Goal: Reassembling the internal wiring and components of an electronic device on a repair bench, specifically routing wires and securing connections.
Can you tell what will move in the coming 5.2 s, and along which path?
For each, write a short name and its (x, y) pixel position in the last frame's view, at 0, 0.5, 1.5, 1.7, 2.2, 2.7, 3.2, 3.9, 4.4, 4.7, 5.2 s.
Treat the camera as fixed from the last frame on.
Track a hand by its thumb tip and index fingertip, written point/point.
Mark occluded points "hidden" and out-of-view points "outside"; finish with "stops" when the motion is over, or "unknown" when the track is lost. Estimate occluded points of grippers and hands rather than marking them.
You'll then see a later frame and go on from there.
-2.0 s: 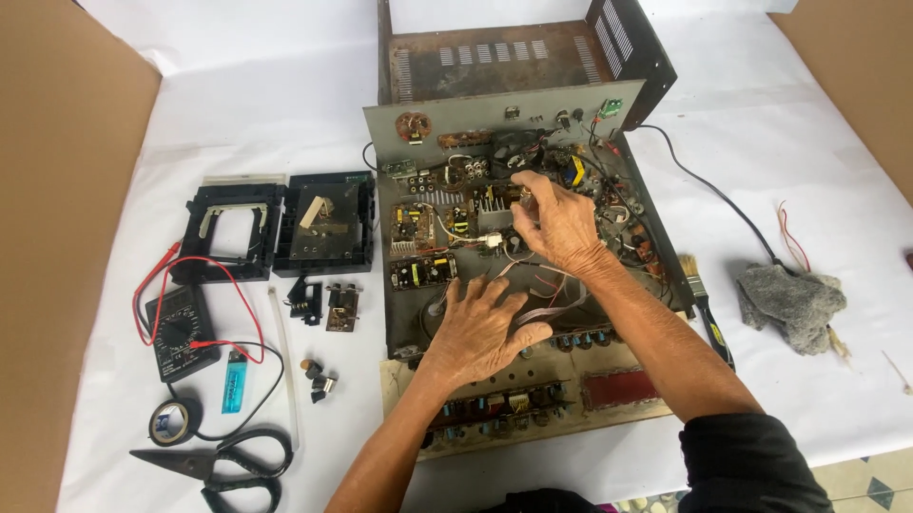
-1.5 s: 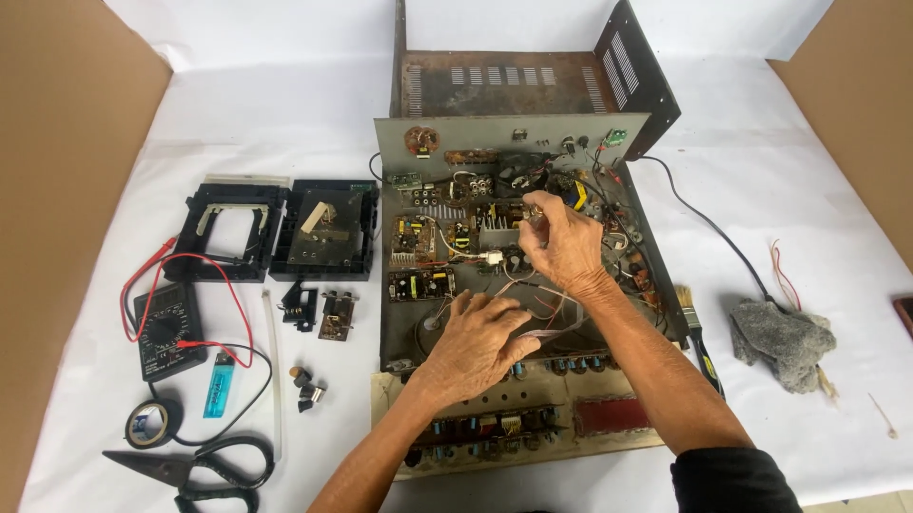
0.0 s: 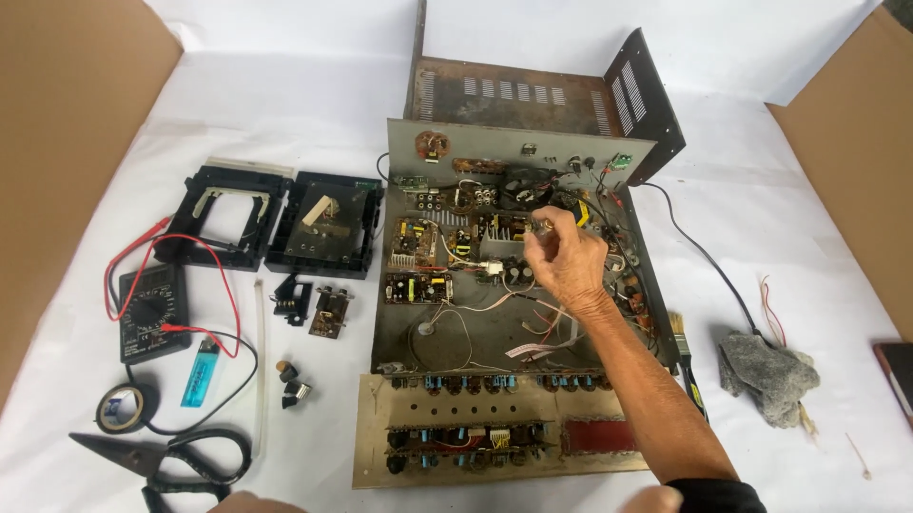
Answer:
white connector with wires: (492, 268) (492, 268) (499, 270) (499, 272) (492, 264) (476, 258) (490, 279) (484, 263) (492, 272) (489, 250) (479, 252)

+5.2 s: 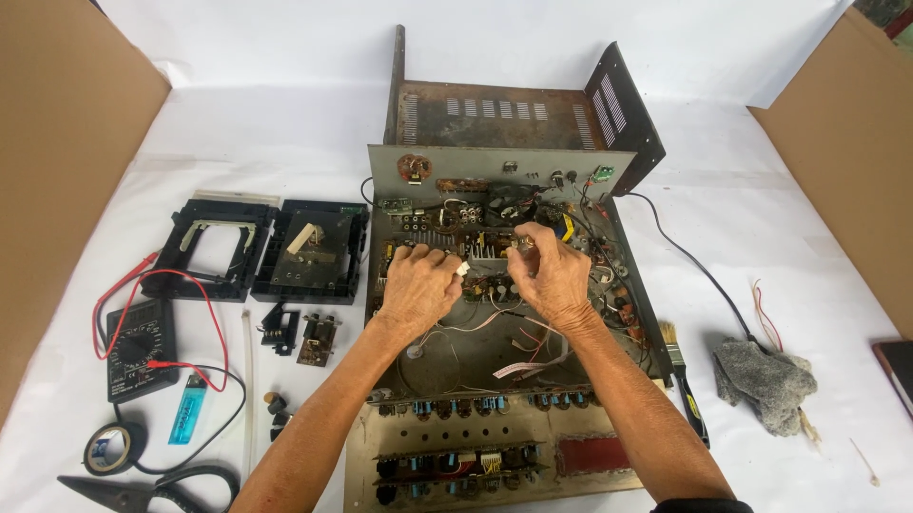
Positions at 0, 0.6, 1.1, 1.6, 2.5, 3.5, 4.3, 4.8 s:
clear-handled screwdriver: (522, 245) (523, 243) (493, 228) (488, 229) (508, 248) (520, 260) stops
left hand: (455, 278)/(453, 267) (441, 277)/(441, 268) (441, 276)/(439, 261) (456, 280)/(454, 267) (455, 286)/(457, 275) (456, 339)/(452, 301) (464, 327)/(455, 302) (463, 328)/(450, 299)
right hand: (513, 248)/(520, 231) (509, 248)/(519, 230) (485, 235)/(494, 212) (480, 238)/(483, 217) (505, 248)/(505, 229) (513, 268)/(515, 245) stops

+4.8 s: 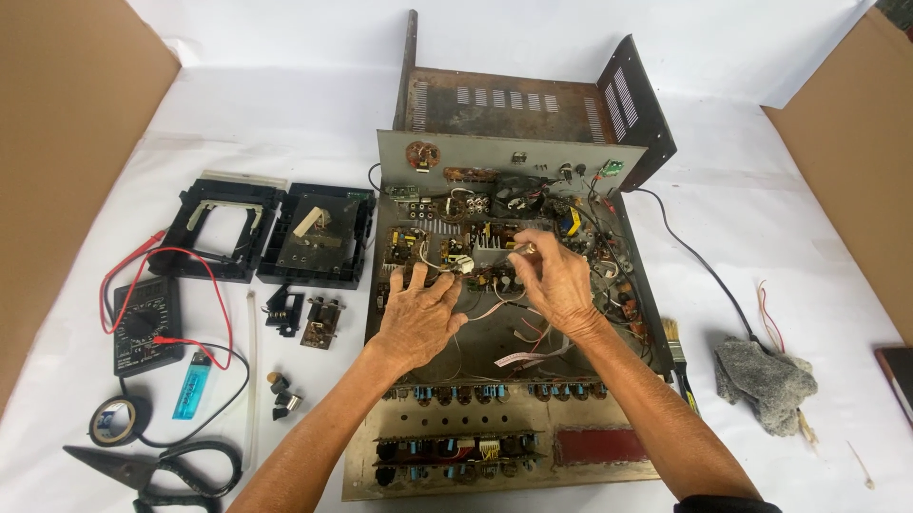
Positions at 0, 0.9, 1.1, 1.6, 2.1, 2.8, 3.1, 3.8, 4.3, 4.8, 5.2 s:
left hand: (466, 315)/(454, 287) (471, 322)/(459, 290) (470, 325)/(459, 291) (480, 334)/(459, 297) (486, 334)/(458, 296) (484, 329)/(461, 294) (483, 329)/(461, 295) (484, 326)/(461, 297) (473, 327)/(462, 297) (481, 329)/(462, 300) (483, 328)/(462, 300)

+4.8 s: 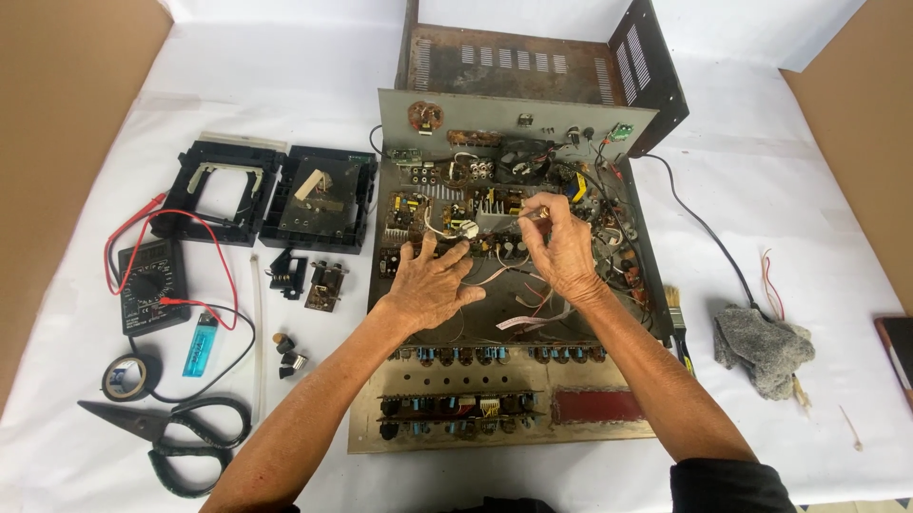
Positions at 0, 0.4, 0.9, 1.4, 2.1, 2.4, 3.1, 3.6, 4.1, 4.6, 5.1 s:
left hand: (482, 292)/(464, 264) (484, 291)/(464, 263) (484, 289)/(467, 263) (483, 290)/(468, 262) (482, 293)/(466, 267) (476, 314)/(458, 284) (449, 274)/(455, 246) (469, 298)/(467, 265) (487, 297)/(471, 265) stops

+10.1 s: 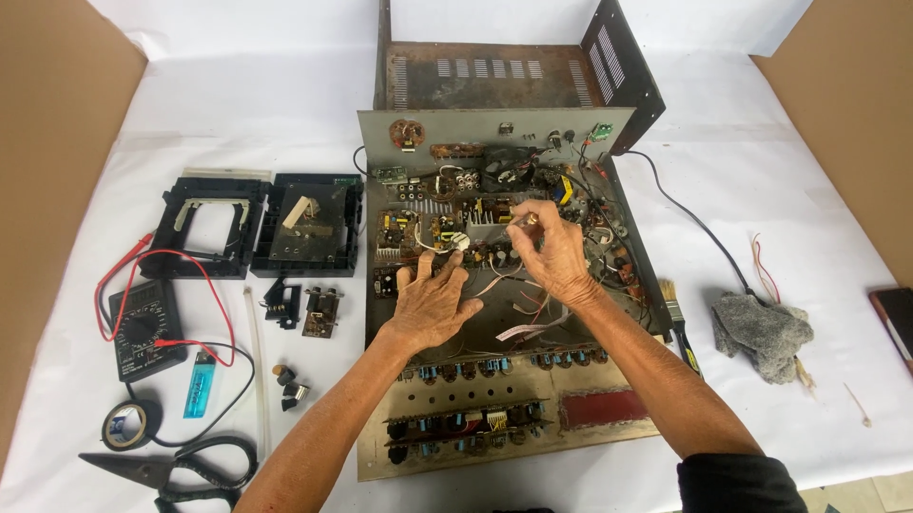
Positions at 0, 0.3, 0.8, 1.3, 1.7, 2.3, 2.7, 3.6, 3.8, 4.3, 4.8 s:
clear-handled screwdriver: (524, 222) (518, 227) (518, 226) (518, 227) (517, 228) (527, 221) (526, 220) (535, 220) (535, 218) (547, 212) (532, 216)
right hand: (512, 227)/(519, 214) (506, 232)/(511, 218) (509, 231)/(515, 216) (507, 230)/(515, 216) (508, 233)/(513, 219) (517, 226)/(523, 211) (515, 225)/(522, 209) (526, 221)/(531, 208) (525, 221)/(531, 207) (531, 215)/(541, 205) (522, 221)/(528, 210)

